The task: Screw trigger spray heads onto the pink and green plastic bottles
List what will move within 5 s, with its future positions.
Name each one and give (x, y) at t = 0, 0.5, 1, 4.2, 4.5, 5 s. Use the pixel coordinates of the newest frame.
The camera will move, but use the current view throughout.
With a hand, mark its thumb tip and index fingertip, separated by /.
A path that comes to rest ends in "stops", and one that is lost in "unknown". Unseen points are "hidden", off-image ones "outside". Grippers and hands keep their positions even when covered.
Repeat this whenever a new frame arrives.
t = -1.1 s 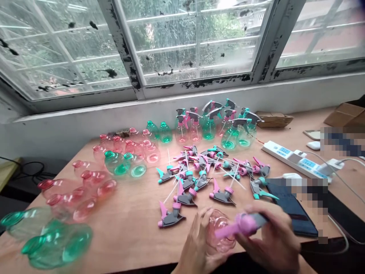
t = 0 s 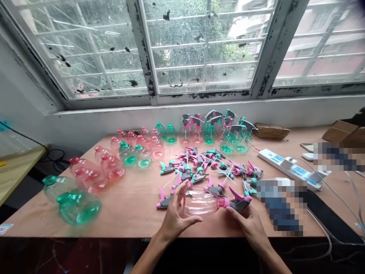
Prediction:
pink and grey trigger spray head: (237, 202) (237, 209) (231, 204) (234, 205) (235, 211) (231, 206)
left hand: (202, 221)/(188, 184) (202, 228)/(189, 187) (196, 219)/(183, 182) (216, 237)/(205, 201) (181, 200)/(181, 183) (193, 220)/(180, 182)
right hand: (226, 208)/(228, 202) (224, 207)/(219, 202) (216, 206)/(216, 199) (220, 206)/(218, 203) (219, 211)/(217, 206) (216, 206)/(215, 205)

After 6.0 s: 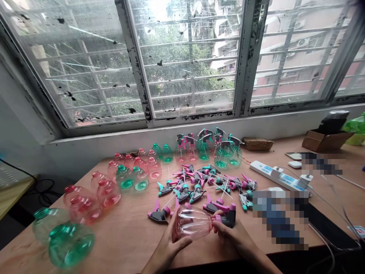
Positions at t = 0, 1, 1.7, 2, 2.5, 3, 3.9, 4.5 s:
left hand: (188, 238)/(179, 205) (189, 238)/(180, 203) (189, 245)/(180, 205) (191, 245)/(178, 202) (191, 250)/(179, 204) stops

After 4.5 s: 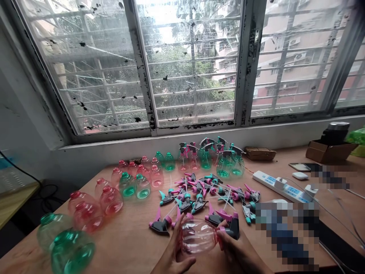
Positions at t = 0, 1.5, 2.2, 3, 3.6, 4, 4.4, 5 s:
left hand: (195, 261)/(184, 214) (194, 261)/(183, 212) (193, 258)/(185, 215) (193, 259)/(185, 214) (193, 255)/(185, 214) stops

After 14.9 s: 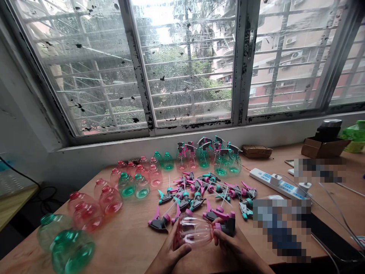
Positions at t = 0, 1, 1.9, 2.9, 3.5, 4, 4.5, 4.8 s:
pink and grey trigger spray head: (228, 225) (228, 225) (228, 228) (228, 231) (229, 229) (230, 234) (229, 222) (227, 223)
left hand: (188, 246)/(186, 212) (190, 250)/(184, 210) (185, 238)/(187, 213) (182, 228)/(187, 217) (183, 229)/(189, 220) (182, 227)/(188, 218) (193, 246)/(183, 210) (194, 245)/(179, 208)
right hand: (215, 228)/(215, 228) (216, 227)/(216, 226) (214, 231)/(213, 224) (213, 238)/(211, 226) (214, 234)/(214, 228) (215, 237)/(214, 227) (217, 224)/(217, 221) (216, 227)/(217, 223)

